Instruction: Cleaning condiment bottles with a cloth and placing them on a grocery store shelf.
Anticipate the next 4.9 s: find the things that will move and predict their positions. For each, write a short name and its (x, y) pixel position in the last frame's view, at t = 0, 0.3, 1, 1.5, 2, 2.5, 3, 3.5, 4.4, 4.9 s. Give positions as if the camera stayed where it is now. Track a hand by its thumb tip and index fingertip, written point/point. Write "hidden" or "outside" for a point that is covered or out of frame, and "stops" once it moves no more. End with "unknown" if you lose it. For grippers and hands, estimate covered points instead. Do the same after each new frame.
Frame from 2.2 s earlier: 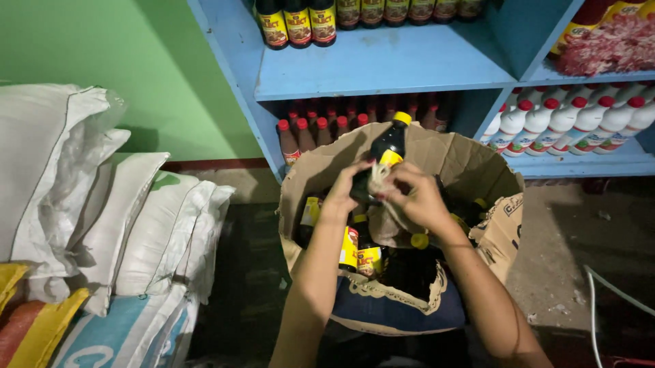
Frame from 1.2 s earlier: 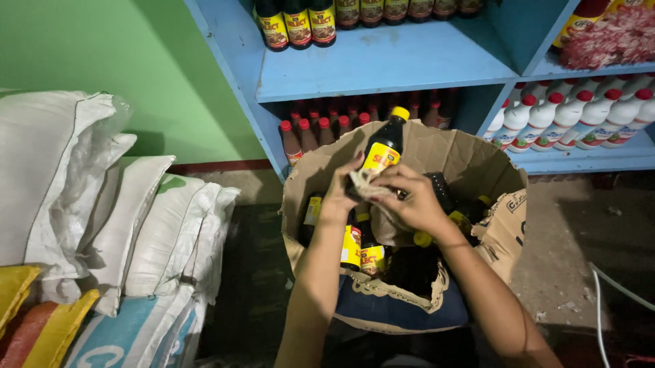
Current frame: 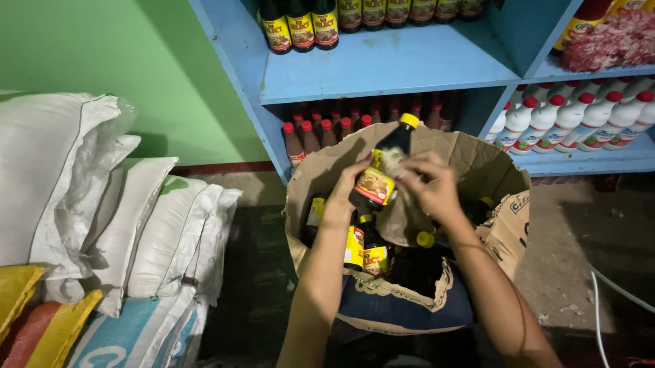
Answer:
dark sauce bottle with yellow cap and label: (384, 167) (396, 177) (380, 164) (393, 178) (377, 162) (388, 183) (370, 162) (382, 175) (376, 166) (377, 171)
beige cleaning cloth: (400, 200) (419, 194) (390, 207) (413, 193) (380, 211) (412, 193) (377, 210) (408, 193) (390, 205) (402, 198)
left hand: (367, 162)/(375, 156) (377, 166)/(390, 167) (359, 154)/(371, 158) (395, 165)/(393, 169) (368, 153)/(374, 159) (387, 172)/(389, 175) (357, 148)/(369, 155) (372, 163)/(378, 163) (363, 146)/(376, 153) (368, 149)/(377, 155)
right hand: (399, 175)/(401, 165) (425, 156)/(432, 148) (390, 194)/(386, 184) (421, 159)/(426, 149) (382, 206)/(374, 195) (417, 157)/(420, 147) (375, 211)/(368, 198) (414, 159)/(419, 150) (387, 192)/(384, 179) (400, 168)/(405, 157)

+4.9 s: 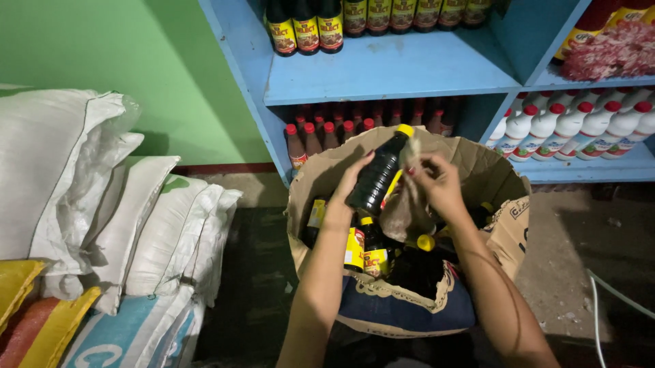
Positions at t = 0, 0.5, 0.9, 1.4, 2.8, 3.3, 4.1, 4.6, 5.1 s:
dark sauce bottle with yellow cap and label: (381, 173) (372, 164) (388, 185) (387, 165) (365, 171) (367, 175) (369, 171) (376, 178) (366, 172)
beige cleaning cloth: (405, 200) (382, 208) (418, 194) (400, 188) (379, 192) (387, 206) (376, 207) (391, 205) (377, 207)
left hand: (373, 151)/(381, 157) (358, 145)/(378, 152) (382, 166)/(388, 170) (384, 156)/(388, 154) (361, 154)/(372, 159) (352, 155)/(364, 163) (350, 156)/(368, 165) (360, 154)/(376, 161) (348, 157)/(364, 162)
right hand: (404, 171)/(409, 159) (379, 200)/(374, 189) (428, 159)/(431, 151) (399, 184)/(397, 171) (383, 188)/(381, 181) (394, 190)/(392, 183) (383, 198)/(380, 196) (396, 182)/(393, 174) (385, 200)/(382, 196)

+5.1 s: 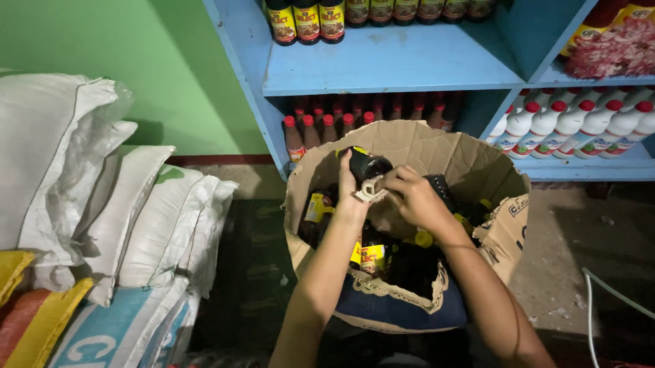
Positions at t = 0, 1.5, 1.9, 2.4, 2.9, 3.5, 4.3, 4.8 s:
beige cleaning cloth: (377, 201) (388, 186) (378, 186) (396, 191) (370, 186) (393, 199) (383, 199) (382, 211)
left hand: (347, 150)/(364, 155) (365, 146)/(374, 153) (336, 144)/(348, 152) (348, 148)/(361, 158) (334, 146)/(349, 153) (344, 150)/(361, 154) (351, 144)/(358, 154) (339, 146)/(354, 151)
right hand: (385, 194)/(383, 190) (397, 175)/(392, 165) (382, 184)/(378, 175) (398, 167)/(404, 156) (369, 190)/(370, 177) (394, 178)/(406, 169) (385, 179)/(391, 178) (379, 197)/(379, 195)

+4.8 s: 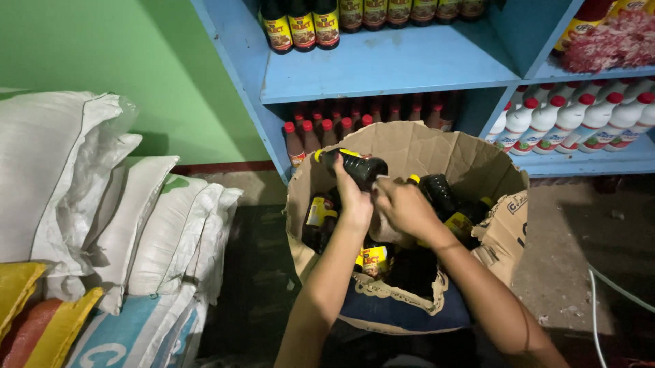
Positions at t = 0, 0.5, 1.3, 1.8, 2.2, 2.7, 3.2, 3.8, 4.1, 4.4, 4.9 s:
dark sauce bottle with yellow cap and label: (354, 167) (365, 168) (408, 176) (380, 162) (384, 169) (424, 186) (439, 184) (434, 208) (431, 196) (430, 192) (436, 205)
beige cleaning cloth: (383, 213) (390, 198) (404, 225) (391, 206) (383, 202) (426, 218) (427, 225) (460, 215) (450, 212) (454, 190) (467, 203)
left hand: (339, 149)/(355, 154) (352, 151)/(366, 155) (414, 176)/(411, 171) (373, 149)/(372, 155) (373, 147)/(384, 154) (438, 194)/(426, 160) (445, 211)/(418, 179) (425, 207)/(433, 205) (429, 216)/(424, 195) (439, 214)/(422, 192) (425, 209)/(435, 215)
right hand: (379, 198)/(380, 196) (392, 172)/(394, 169) (432, 146)/(429, 145) (399, 175)/(396, 171) (390, 171)/(387, 173) (467, 151)/(463, 140) (480, 138)/(488, 143) (476, 163)/(476, 153) (454, 152)/(460, 142) (447, 152)/(454, 140) (487, 152)/(473, 138)

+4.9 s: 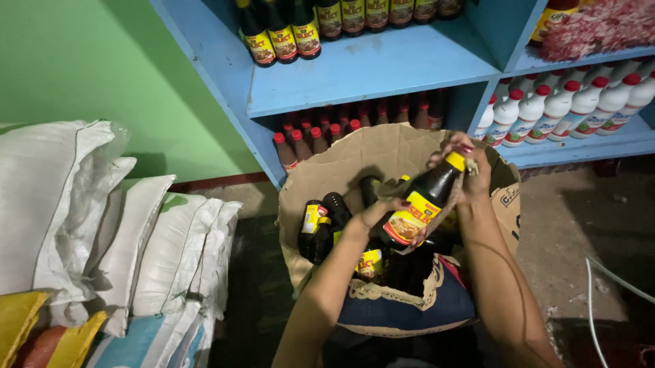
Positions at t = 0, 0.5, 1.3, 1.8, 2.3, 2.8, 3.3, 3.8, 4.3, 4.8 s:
dark sauce bottle with yellow cap and label: (423, 203) (420, 191) (417, 198) (420, 192) (371, 161) (399, 183) (365, 158) (394, 183) (370, 157) (380, 176)
beige cleaning cloth: (452, 199) (434, 205) (447, 159) (409, 235) (393, 183) (407, 192) (390, 189) (409, 188) (350, 195) (394, 178)
left hand: (412, 209)/(423, 213) (422, 217)/(402, 189) (430, 221)/(402, 195) (415, 186)/(426, 198) (360, 192)/(354, 157) (390, 164)/(399, 169) (355, 155)/(362, 144) (388, 166)/(393, 158) (352, 150)/(360, 152) (368, 155)/(375, 157)
right hand: (467, 148)/(452, 136) (445, 146)/(445, 141) (438, 154)/(434, 146) (453, 139)/(440, 124) (352, 215)/(343, 211) (421, 146)/(421, 145) (353, 207)/(348, 199) (421, 145)/(422, 135) (361, 201)/(354, 197) (399, 159)/(396, 150)

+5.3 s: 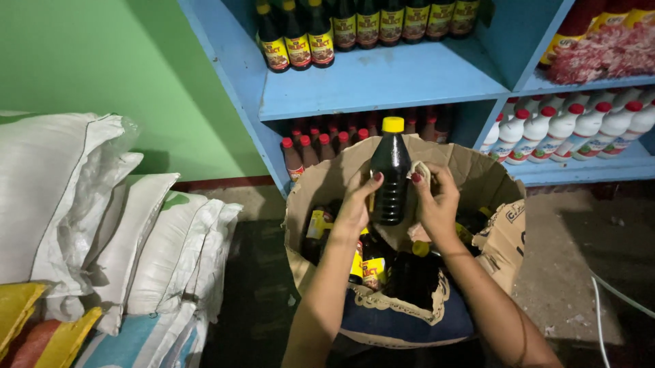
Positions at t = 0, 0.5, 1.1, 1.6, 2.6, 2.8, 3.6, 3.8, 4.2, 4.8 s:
dark sauce bottle with yellow cap and label: (390, 174) (390, 173) (373, 164) (378, 172) (373, 172) (382, 179) (364, 174) (366, 176) (348, 171) (355, 176)
beige cleaning cloth: (417, 204) (420, 193) (394, 193) (402, 203) (397, 200) (405, 226) (394, 210) (395, 223) (383, 218) (390, 218)
left hand: (383, 175)/(381, 157) (401, 193)/(375, 154) (387, 184)/(364, 153) (379, 180)/(371, 158) (373, 175)/(365, 156) (375, 179)/(371, 160) (350, 172)/(351, 160) (347, 175)/(354, 163) (340, 171)/(341, 165) (329, 173)/(348, 161)
right hand: (415, 175)/(419, 168) (410, 183)/(412, 174) (393, 191)/(391, 183) (401, 184)/(401, 180) (400, 186)/(397, 184) (403, 186)/(401, 178) (396, 181)/(394, 174) (396, 184)/(391, 178) (383, 203)/(372, 193) (395, 187)/(391, 183)

